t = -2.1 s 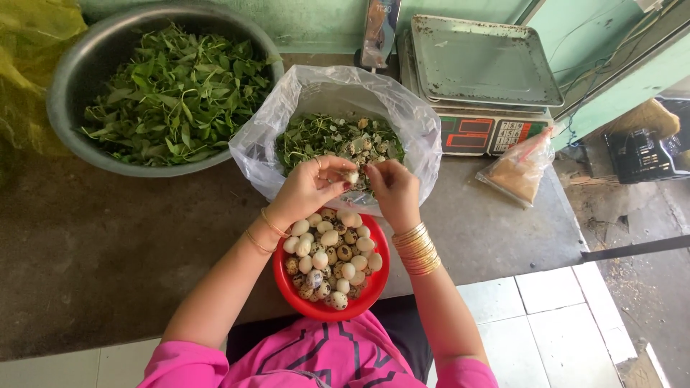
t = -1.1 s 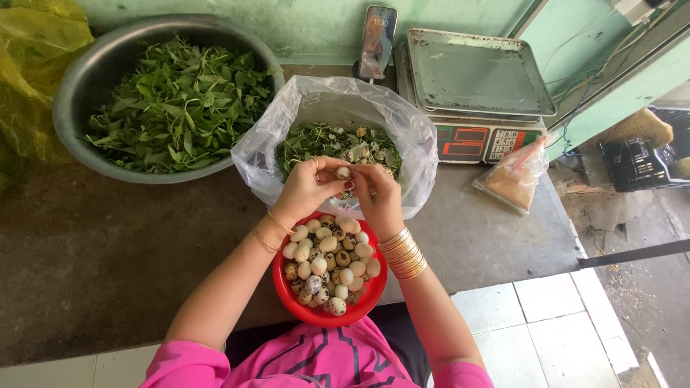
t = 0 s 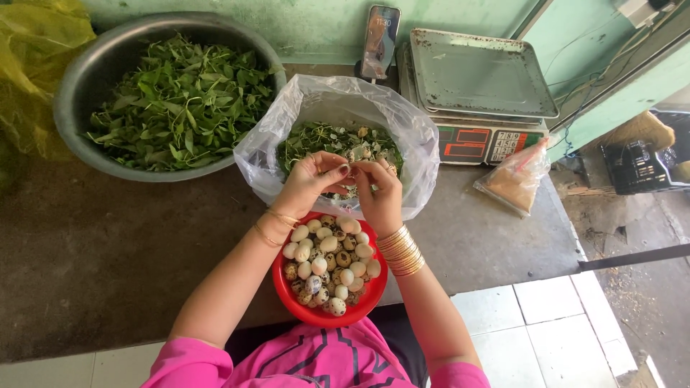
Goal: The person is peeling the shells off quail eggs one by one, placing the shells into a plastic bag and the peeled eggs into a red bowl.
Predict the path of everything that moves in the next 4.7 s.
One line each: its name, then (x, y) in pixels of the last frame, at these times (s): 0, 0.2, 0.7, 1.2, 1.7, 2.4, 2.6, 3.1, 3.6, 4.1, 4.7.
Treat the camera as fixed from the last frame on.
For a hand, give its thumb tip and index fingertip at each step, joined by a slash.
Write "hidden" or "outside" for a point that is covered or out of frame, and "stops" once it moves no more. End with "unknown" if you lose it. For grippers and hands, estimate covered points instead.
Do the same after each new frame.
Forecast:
quail egg: (346, 169) (347, 172) (344, 169) (340, 160) (338, 172) (346, 244) stops
quail egg: (314, 283) (314, 283) (314, 283) (314, 283) (314, 283) (311, 286) (319, 279) (345, 214) (348, 202) (350, 189) (351, 167)
left hand: (348, 169)/(347, 162) (351, 172)/(351, 160) (345, 172)/(347, 164) (340, 168)/(337, 149) (338, 173)/(338, 150) (313, 297)/(314, 277) (326, 285)/(318, 276) (343, 220)/(349, 203) (252, 230)/(254, 223) (348, 190)/(346, 180) (353, 178)/(351, 160)
right hand: (357, 170)/(350, 166) (365, 167)/(356, 167) (376, 160)/(368, 159) (351, 164)/(348, 158) (366, 161)/(361, 154) (361, 224)/(361, 223) (358, 237)/(355, 234) (351, 221)/(350, 212) (374, 206)/(370, 200) (359, 185)/(353, 181) (365, 167)/(359, 158)

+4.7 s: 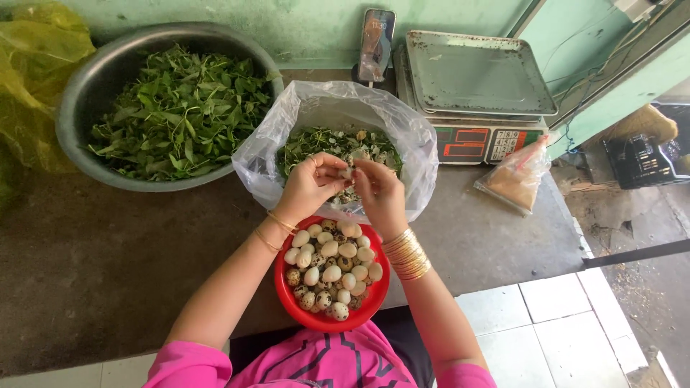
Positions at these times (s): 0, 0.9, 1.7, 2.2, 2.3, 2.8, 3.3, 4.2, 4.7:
quail egg: (347, 172) (339, 160) (340, 162) (342, 164) (340, 160) (342, 162) (338, 160) (345, 223) (350, 262)
left hand: (350, 183)/(347, 165) (347, 169)/(336, 156) (348, 172)/(340, 156) (346, 174)/(346, 152) (346, 171)/(342, 151) (350, 168)/(345, 149) (339, 161)/(340, 148) (344, 228)/(352, 208) (310, 310)/(295, 294)
right hand: (361, 172)/(355, 163) (348, 165)/(347, 153) (353, 164)/(347, 159) (370, 159)/(361, 156) (356, 162)/(350, 156) (362, 158)/(354, 159) (356, 159)/(352, 148) (373, 168)/(370, 157) (372, 198)/(367, 194)

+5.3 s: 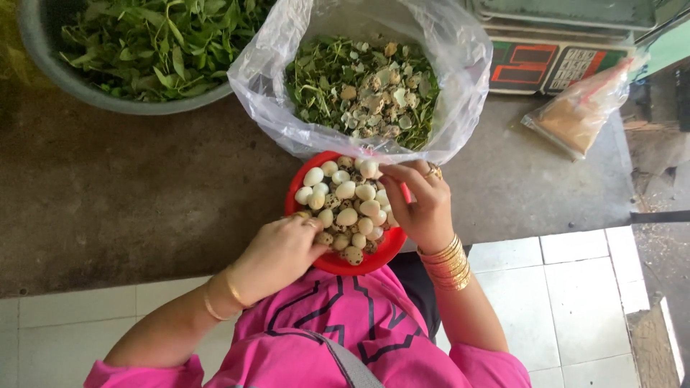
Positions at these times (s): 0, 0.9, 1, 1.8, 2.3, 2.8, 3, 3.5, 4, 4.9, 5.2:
quail egg: (322, 237) (426, 194) (427, 173) (375, 127) (370, 105) (376, 101) (366, 94) stops
left hand: (330, 249)/(319, 234) (354, 140)/(356, 133) (375, 148)/(375, 141) (382, 142)/(381, 115) (375, 117)/(373, 93) (378, 114)/(378, 84) (377, 108)/(368, 85) (382, 106)/(365, 88) (379, 107)/(373, 78) (369, 90)/(371, 74) (366, 90)/(368, 73)
right hand: (383, 174)/(379, 168) (426, 196)/(429, 187) (422, 178)/(429, 163) (389, 121)/(381, 120) (379, 103)/(373, 95) (399, 88)/(388, 84) (382, 92)/(375, 76) (385, 92)/(368, 82) (395, 84)/(387, 79) (393, 86)/(384, 84) (386, 87)/(381, 85)

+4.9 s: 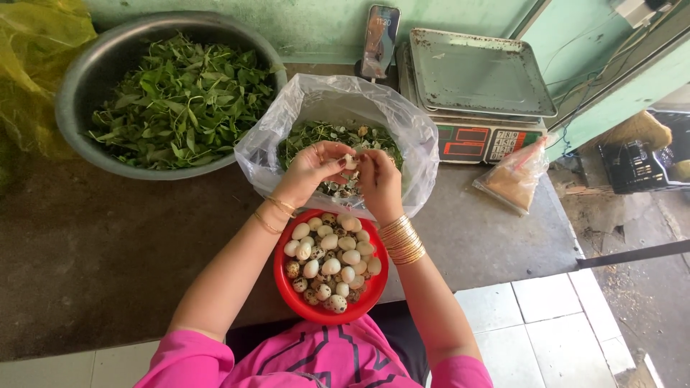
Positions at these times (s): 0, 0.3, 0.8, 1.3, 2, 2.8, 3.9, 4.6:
quail egg: (349, 162) (349, 163) (347, 165) (346, 163) (349, 258) (335, 285) stops
quail egg: (336, 303) (336, 303) (336, 303) (336, 303) (336, 303) (347, 220) (303, 206) (352, 186)
left hand: (348, 161)/(349, 150) (346, 161)/(347, 149) (353, 171)/(353, 152) (345, 159)/(346, 150) (355, 270)/(360, 248) (346, 227)/(349, 216) (301, 210)/(302, 194) (356, 193)/(356, 173)
right hand: (366, 158)/(359, 157) (361, 159)/(358, 158) (372, 154)/(365, 155) (361, 158)/(354, 156) (373, 167)/(371, 156) (361, 217)/(360, 211) (351, 199)/(348, 193) (374, 173)/(369, 174)

